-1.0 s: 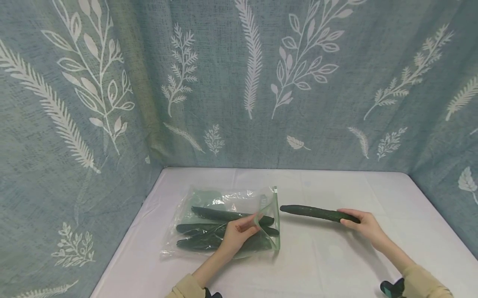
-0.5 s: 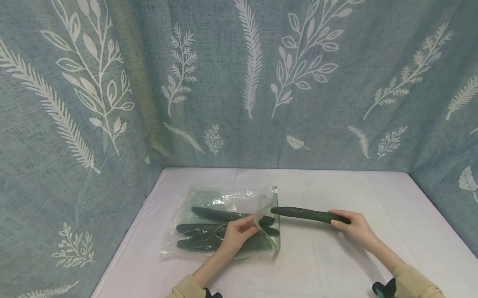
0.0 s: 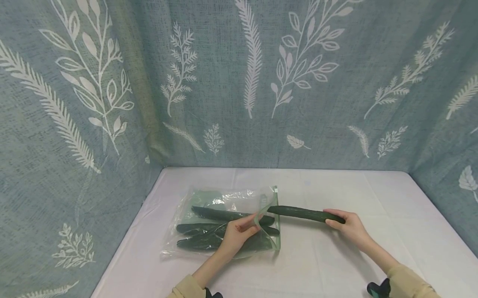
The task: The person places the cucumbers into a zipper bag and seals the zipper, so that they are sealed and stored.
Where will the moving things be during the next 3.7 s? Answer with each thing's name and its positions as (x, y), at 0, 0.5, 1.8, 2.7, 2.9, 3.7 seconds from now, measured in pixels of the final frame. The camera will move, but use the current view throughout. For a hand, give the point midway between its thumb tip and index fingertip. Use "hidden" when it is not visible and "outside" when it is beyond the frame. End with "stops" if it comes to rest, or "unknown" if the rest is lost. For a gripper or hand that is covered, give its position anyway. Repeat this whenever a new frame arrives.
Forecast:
dark green cucumber: (306, 214) (297, 213) (272, 211) (253, 209) (247, 209) (239, 208)
right hand: (312, 213) (303, 213) (278, 211) (261, 209) (255, 210) (246, 205)

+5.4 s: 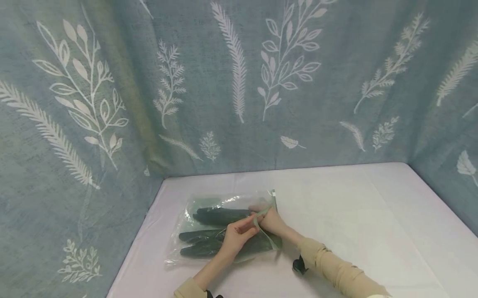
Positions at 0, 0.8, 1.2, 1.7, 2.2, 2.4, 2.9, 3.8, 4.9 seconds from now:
clear zipper bag with green print: (224, 227) (226, 230) (228, 230) (227, 230) (240, 216) (238, 202) (256, 198) (264, 197) (263, 204)
left hand: (249, 220) (272, 253) (272, 259) (264, 251) (218, 200) (187, 171) (194, 154) (293, 172) (202, 151)

